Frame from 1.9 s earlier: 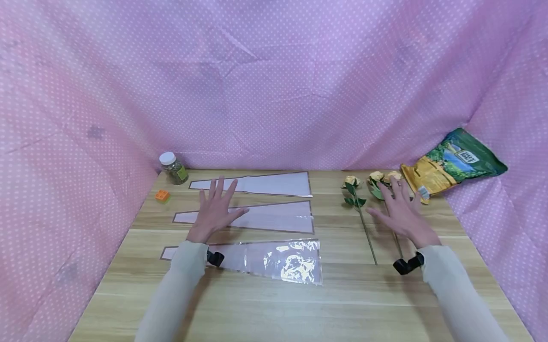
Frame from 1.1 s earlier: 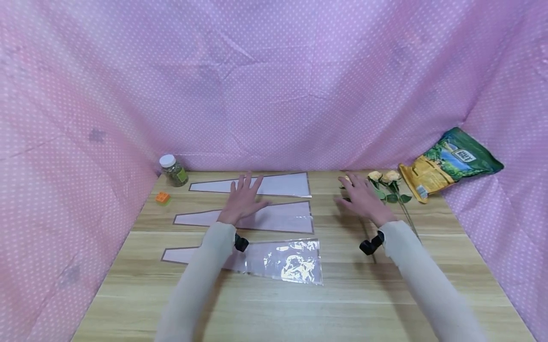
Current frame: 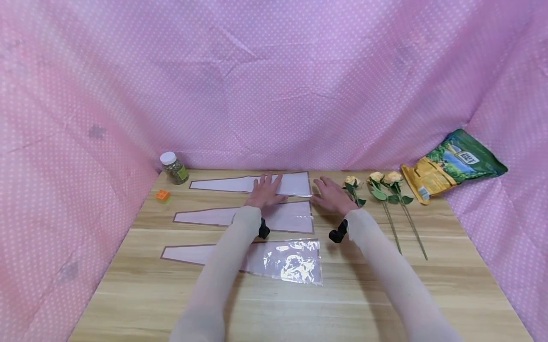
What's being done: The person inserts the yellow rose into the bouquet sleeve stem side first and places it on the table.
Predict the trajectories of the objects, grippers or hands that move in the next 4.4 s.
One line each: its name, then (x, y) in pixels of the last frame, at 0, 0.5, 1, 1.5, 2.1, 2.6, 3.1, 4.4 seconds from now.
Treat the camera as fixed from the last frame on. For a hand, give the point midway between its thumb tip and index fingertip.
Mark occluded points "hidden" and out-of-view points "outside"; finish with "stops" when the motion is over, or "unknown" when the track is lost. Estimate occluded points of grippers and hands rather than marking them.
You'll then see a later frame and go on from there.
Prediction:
right hand: (312, 189) (309, 190) (309, 192) (309, 190) (306, 186) (306, 175) (314, 169) (308, 169)

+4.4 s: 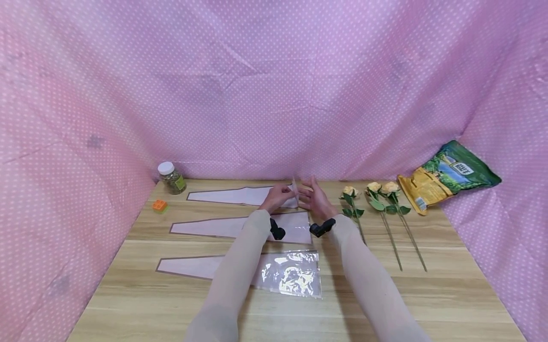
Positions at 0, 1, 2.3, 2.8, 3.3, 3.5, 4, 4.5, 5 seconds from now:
right hand: (307, 180) (297, 188) (304, 195) (306, 191) (337, 182) (349, 182) (359, 202) (360, 223) (359, 230)

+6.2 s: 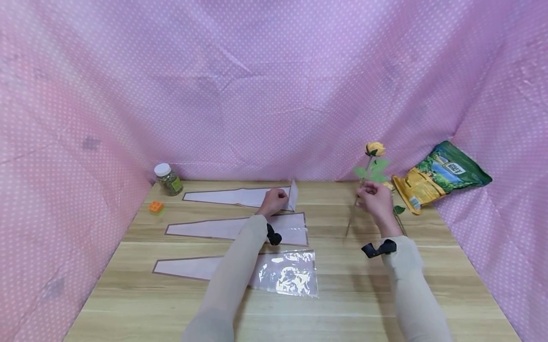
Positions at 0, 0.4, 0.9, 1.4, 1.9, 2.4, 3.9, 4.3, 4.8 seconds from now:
yellow rose: (366, 172) (372, 164) (371, 163) (359, 166) (346, 168) (344, 174) (331, 185) stops
left hand: (286, 201) (287, 201) (287, 201) (288, 201) (290, 199) (293, 198) (300, 194) stops
right hand: (361, 188) (357, 174) (354, 169) (342, 172) (329, 175) (327, 180) (312, 189) (310, 191) (316, 188)

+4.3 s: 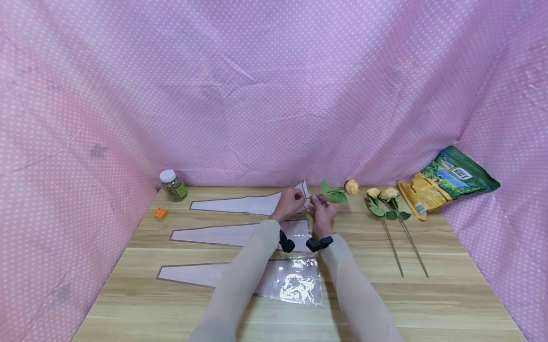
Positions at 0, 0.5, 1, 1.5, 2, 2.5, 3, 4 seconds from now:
yellow rose: (331, 192) (330, 191) (330, 190) (331, 191) (332, 195) (324, 196) (321, 195) (320, 195)
right hand: (313, 196) (320, 194) (327, 192) (332, 190) (333, 191) (325, 193) (322, 194) (320, 193)

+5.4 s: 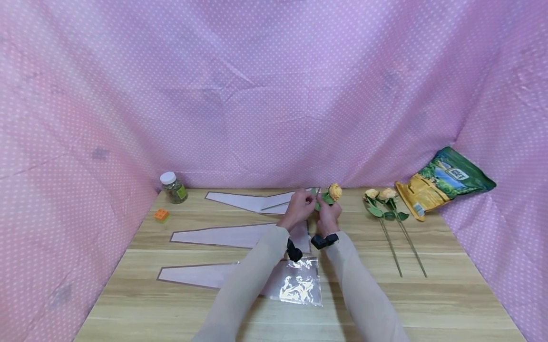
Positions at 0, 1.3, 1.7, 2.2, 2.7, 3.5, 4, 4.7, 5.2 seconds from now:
yellow rose: (318, 196) (316, 198) (317, 198) (318, 198) (316, 199) (311, 201) (317, 198) (310, 201) (308, 203)
clear pink bouquet sleeve: (265, 204) (256, 206) (257, 208) stops
left hand: (314, 203) (298, 203) (299, 204) (299, 206) (300, 206) (301, 206) (302, 207) (302, 204) (302, 203)
right hand: (319, 195) (317, 197) (325, 194) (334, 195) (335, 194) (328, 194) (335, 192) (327, 195) (330, 196)

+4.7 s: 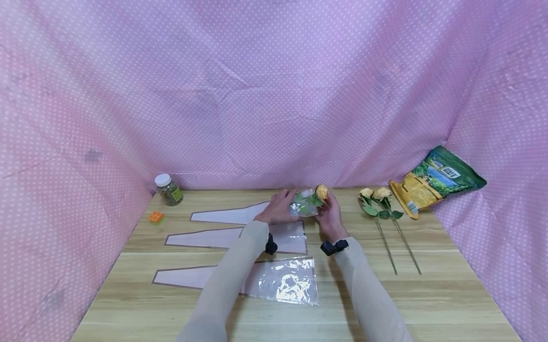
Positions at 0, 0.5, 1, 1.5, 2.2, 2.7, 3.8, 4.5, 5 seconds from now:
yellow rose: (306, 200) (303, 203) (300, 204) (298, 205) (294, 205) (294, 204) (291, 205) (288, 205) (286, 204)
right hand: (323, 194) (326, 196) (321, 198) (315, 200) (315, 200) (308, 201) (310, 199) (308, 198) (311, 202)

